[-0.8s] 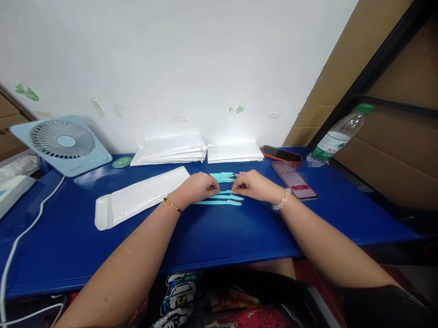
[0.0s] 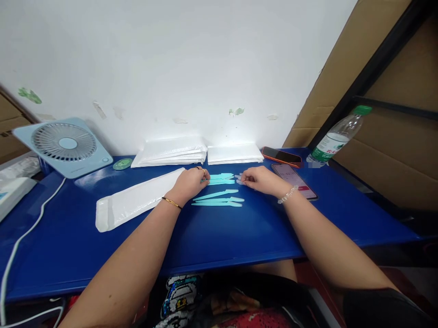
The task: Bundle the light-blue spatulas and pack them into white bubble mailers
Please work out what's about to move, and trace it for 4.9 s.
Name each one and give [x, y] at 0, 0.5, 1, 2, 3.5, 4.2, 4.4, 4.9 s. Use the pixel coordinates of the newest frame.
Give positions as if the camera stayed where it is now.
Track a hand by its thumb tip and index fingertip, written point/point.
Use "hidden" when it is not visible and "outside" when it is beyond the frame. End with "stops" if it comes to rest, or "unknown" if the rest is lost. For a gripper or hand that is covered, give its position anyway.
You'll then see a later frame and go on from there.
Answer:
bunch of light-blue spatulas: [220, 192] [221, 192] [222, 193] [223, 193] [222, 208] stops
left hand: [207, 182]/[207, 181] [208, 185]/[205, 187] [210, 184]/[209, 185] [211, 188]/[209, 190] [208, 179]/[209, 181] [214, 182]/[213, 187] [218, 188]/[216, 192] [213, 181]/[211, 185]

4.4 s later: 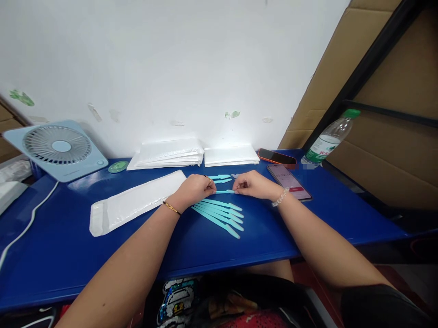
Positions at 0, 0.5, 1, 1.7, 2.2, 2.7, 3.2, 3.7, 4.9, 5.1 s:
left hand: [215, 190]/[213, 194] [210, 183]/[208, 187] [210, 184]/[209, 186] [215, 187]/[215, 186] [211, 180]/[211, 181] [213, 180]/[211, 182] [216, 184]/[215, 187] [208, 179]/[206, 180] [212, 178]/[209, 180] [214, 183]/[211, 177]
right hand: [239, 191]/[235, 193] [243, 181]/[240, 183] [243, 184]/[239, 184] [236, 185]/[235, 185] [237, 179]/[237, 179] [234, 181]/[232, 182] [232, 185]/[230, 186] [243, 174]/[242, 174] [236, 173]/[240, 171] [235, 177]/[238, 176]

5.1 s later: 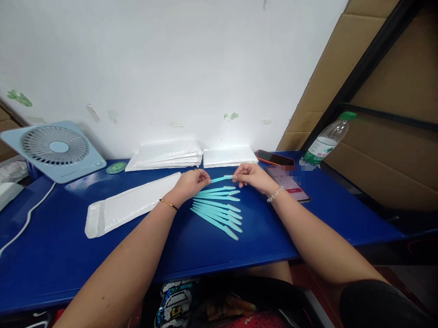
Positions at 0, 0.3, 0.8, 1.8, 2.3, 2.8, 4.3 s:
bunch of light-blue spatulas: [218, 208] [224, 203] [225, 196] [257, 172] [248, 169] [243, 168] [183, 100]
white bubble mailer: [133, 204] [133, 204] [133, 204] [133, 204] [152, 193] [192, 161] [186, 166]
left hand: [213, 184]/[209, 179] [216, 219]/[219, 187] [218, 201]/[218, 198] [231, 204]/[228, 185] [168, 179]/[162, 177] [174, 157]/[171, 152] [199, 167]/[195, 150]
right hand: [233, 178]/[236, 177] [236, 186]/[237, 187] [234, 203]/[229, 197] [240, 164]/[237, 175] [233, 169]/[232, 169] [227, 173]/[232, 173] [168, 105]/[174, 104]

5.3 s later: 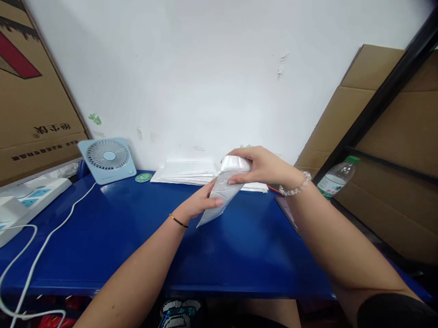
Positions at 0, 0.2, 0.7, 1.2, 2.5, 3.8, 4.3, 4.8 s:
white bubble mailer: [220, 191] [225, 191] [214, 209] [188, 158] [204, 158] stops
white bubble mailer: [253, 186] [253, 186] [253, 186] [253, 186] [208, 186] [192, 187] [184, 181] [188, 165]
bunch of light-blue spatulas: hidden hidden hidden hidden [244, 216] hidden [227, 202] [222, 205]
right hand: [231, 183]/[223, 165] [236, 165]/[232, 149] [235, 187]/[255, 189] [214, 152]/[213, 163] [238, 189]/[233, 188] [218, 206]/[219, 199] [221, 207]/[219, 205] [220, 211]/[218, 202]

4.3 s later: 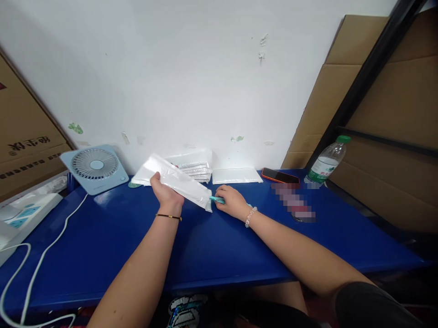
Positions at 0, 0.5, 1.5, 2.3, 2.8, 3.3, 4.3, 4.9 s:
white bubble mailer: [174, 181] [174, 166] [192, 178] [160, 169] [134, 185] [152, 179] stops
bunch of light-blue spatulas: [217, 199] [212, 202] [225, 205] [225, 205] [225, 205] [229, 205] [232, 217] [232, 217]
left hand: [159, 174]/[170, 166] [169, 160]/[160, 153] [176, 172]/[176, 170] [141, 165]/[137, 161] [178, 177]/[173, 163] [216, 213]/[214, 191] [221, 198]/[220, 201] [214, 197]/[218, 195]
right hand: [217, 202]/[215, 200] [216, 207]/[213, 198] [219, 193]/[219, 187] [228, 198]/[227, 198] [251, 201]/[253, 198] [258, 200]/[256, 199] [242, 197]/[240, 198] [239, 209]/[239, 207]

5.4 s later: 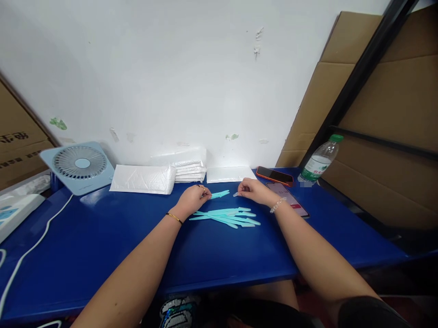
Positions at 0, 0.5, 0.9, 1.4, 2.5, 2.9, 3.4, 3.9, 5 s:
left hand: [210, 197]/[211, 199] [197, 186]/[196, 177] [157, 179]/[133, 171] [164, 193]/[149, 180] [211, 197]/[211, 197] [205, 199]/[207, 196] [220, 207]/[218, 206] [212, 201]/[213, 195] [215, 204]/[213, 203]
right hand: [239, 195]/[239, 196] [243, 193]/[242, 191] [246, 210]/[245, 207] [243, 201]/[245, 200] [235, 196]/[236, 196] [237, 197]/[238, 196] [230, 205]/[234, 203] [244, 207]/[246, 203] [229, 213]/[230, 211]

